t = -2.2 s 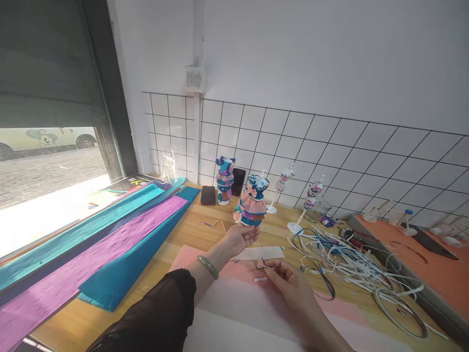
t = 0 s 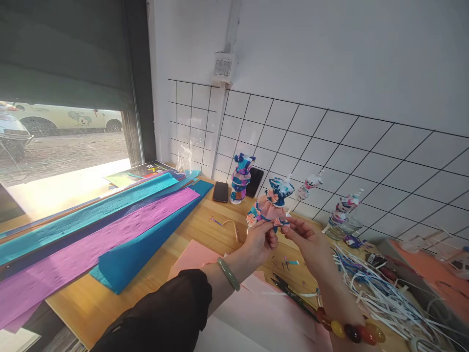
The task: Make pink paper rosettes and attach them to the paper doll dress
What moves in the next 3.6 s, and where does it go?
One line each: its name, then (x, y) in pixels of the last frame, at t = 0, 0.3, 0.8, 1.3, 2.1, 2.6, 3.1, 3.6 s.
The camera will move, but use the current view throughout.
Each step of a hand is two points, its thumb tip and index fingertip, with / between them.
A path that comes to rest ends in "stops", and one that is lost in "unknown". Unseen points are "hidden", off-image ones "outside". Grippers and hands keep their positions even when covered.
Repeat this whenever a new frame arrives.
right hand: (284, 227)/(284, 219) (283, 224)/(281, 220) (277, 223)/(278, 215) (279, 220)/(284, 209) stops

